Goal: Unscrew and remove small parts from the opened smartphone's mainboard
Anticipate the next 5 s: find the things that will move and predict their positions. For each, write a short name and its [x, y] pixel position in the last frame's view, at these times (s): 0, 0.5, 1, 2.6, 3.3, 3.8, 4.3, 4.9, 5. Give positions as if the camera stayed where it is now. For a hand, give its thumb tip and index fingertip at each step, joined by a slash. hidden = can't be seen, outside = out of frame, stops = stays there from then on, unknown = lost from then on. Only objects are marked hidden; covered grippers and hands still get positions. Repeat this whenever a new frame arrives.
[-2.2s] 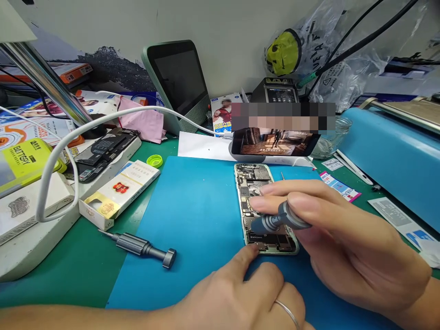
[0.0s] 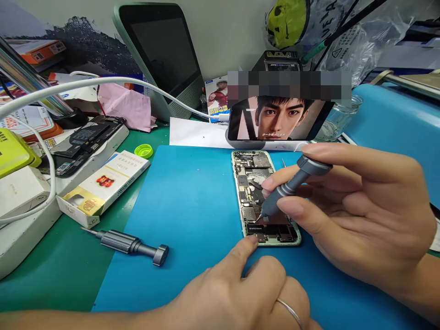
grey precision screwdriver with Y-marked cap: [287, 188] [284, 182] [300, 192] hidden [363, 327] [307, 201] [314, 235] [311, 250] [363, 238]
left hand: [275, 286]/[270, 321] [269, 296]/[261, 317] [268, 291]/[258, 315] [321, 307]/[287, 329] [332, 319]/[288, 328] outside outside outside/[282, 329] outside
right hand: [275, 198]/[300, 146] [276, 191]/[297, 142] [281, 204]/[312, 151] unknown

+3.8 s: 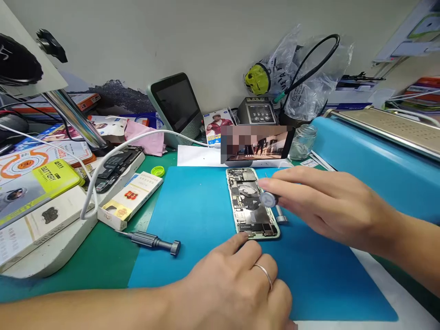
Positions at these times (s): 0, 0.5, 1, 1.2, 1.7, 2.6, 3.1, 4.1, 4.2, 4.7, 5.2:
grey precision screwdriver with Y-marked cap: [268, 199] [281, 225] [279, 236] [301, 219] [322, 194] [319, 178] [297, 197] [285, 200] [285, 200] [285, 200] hidden
grey precision screwdriver: [278, 207] [278, 207] [278, 207] [278, 207] [278, 207] [278, 207] [278, 207] [278, 207] [278, 207] [278, 207] [288, 215]
left hand: [296, 303]/[265, 299] [295, 300]/[265, 299] [298, 301]/[265, 298] [295, 300]/[265, 304] outside [298, 307]/[268, 314] [298, 320]/[275, 316] [294, 323]/[272, 315] [294, 316]/[271, 310] [311, 307]/[269, 296] [289, 281]/[285, 278]
right hand: [278, 194]/[257, 188] [276, 213]/[267, 225] [272, 218]/[249, 222] [284, 209]/[266, 205] [306, 203]/[288, 192] [296, 183]/[286, 176] [299, 199]/[276, 189] [284, 216]/[260, 194] [285, 215]/[262, 197] [283, 212]/[270, 201] [280, 207]/[274, 215]

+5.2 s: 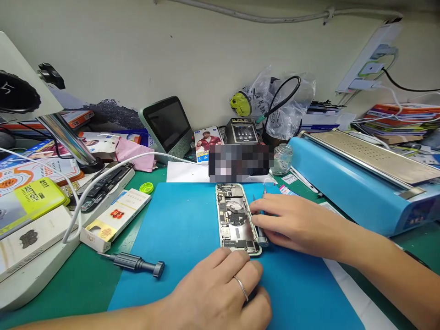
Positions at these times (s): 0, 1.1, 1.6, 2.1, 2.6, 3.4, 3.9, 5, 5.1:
grey precision screwdriver with Y-marked cap: hidden [296, 210] [279, 213] [266, 209] [263, 214] [260, 219] stops
grey precision screwdriver: [260, 231] [273, 204] [269, 194] hidden hidden [279, 193] [270, 187] [264, 219] [264, 217]
left hand: [263, 296]/[263, 293] [277, 320]/[259, 287] [277, 325]/[262, 288] [276, 326]/[261, 288] [275, 325]/[260, 287] [278, 319]/[263, 286] [269, 311]/[261, 286] [265, 287]/[262, 283] [263, 287]/[261, 283]
right hand: [259, 222]/[254, 230] [275, 204]/[272, 179] [264, 195]/[258, 194] [261, 196]/[255, 197] [261, 205]/[249, 207] [275, 183]/[271, 178] [263, 193]/[253, 169] [260, 234]/[269, 199] [262, 232]/[271, 198]

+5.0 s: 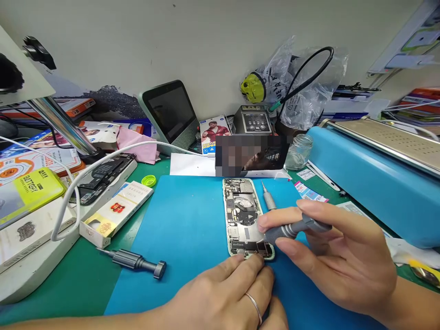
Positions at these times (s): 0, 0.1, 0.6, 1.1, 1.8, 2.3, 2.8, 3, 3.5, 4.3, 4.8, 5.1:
grey precision screwdriver: [292, 228] [293, 226] [279, 225] [267, 223] [262, 230] [262, 222] [259, 225] [259, 227] [260, 226] [260, 225] [261, 219] [261, 220]
left hand: [283, 303]/[277, 294] [280, 303]/[276, 294] outside/[276, 296] [282, 323]/[276, 296] outside/[278, 302] [292, 323]/[274, 296] outside/[274, 295] outside/[275, 298] outside/[275, 297] outside/[274, 296] outside/[277, 295] outside/[277, 293]
right hand: [277, 239]/[297, 202] [279, 237]/[301, 201] [271, 232]/[286, 197] [261, 232]/[267, 197] [248, 237]/[249, 211] [254, 222]/[251, 201] [253, 225]/[246, 209] [251, 229]/[248, 213] [255, 224]/[252, 204] [254, 228]/[251, 197] [257, 221]/[256, 192] [257, 223]/[256, 192]

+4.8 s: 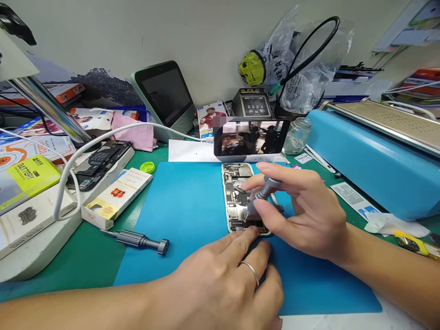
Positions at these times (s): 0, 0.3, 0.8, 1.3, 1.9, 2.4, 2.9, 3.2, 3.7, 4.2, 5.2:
right hand: [257, 199]/[257, 166] [257, 201]/[257, 166] [255, 209]/[252, 171] [251, 207]/[254, 173] [256, 204]/[255, 174] [256, 203]/[254, 174] [251, 204]/[249, 171] [251, 205]/[251, 171] [256, 204]/[253, 171] [253, 204]/[250, 171] [254, 200]/[257, 162]

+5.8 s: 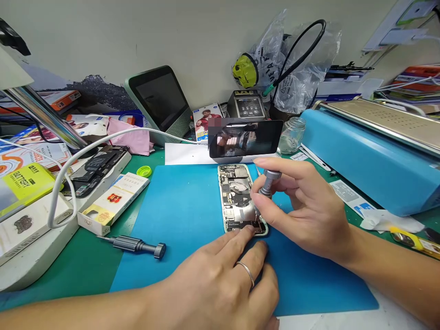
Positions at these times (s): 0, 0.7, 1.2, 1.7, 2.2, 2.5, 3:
grey precision screwdriver: [266, 188] [269, 188] [284, 183] [307, 187] [290, 193] [284, 195] [284, 200]
left hand: [282, 304]/[272, 264] [283, 308]/[272, 265] [283, 304]/[272, 265] [272, 274]/[269, 263] [273, 276]/[268, 263] [271, 280]/[268, 265] [275, 284]/[269, 265]
right hand: [255, 193]/[251, 162] [257, 193]/[253, 164] [270, 187]/[271, 158] [289, 197]/[307, 156] [277, 203]/[295, 164] [272, 203]/[285, 168] [272, 209]/[284, 170]

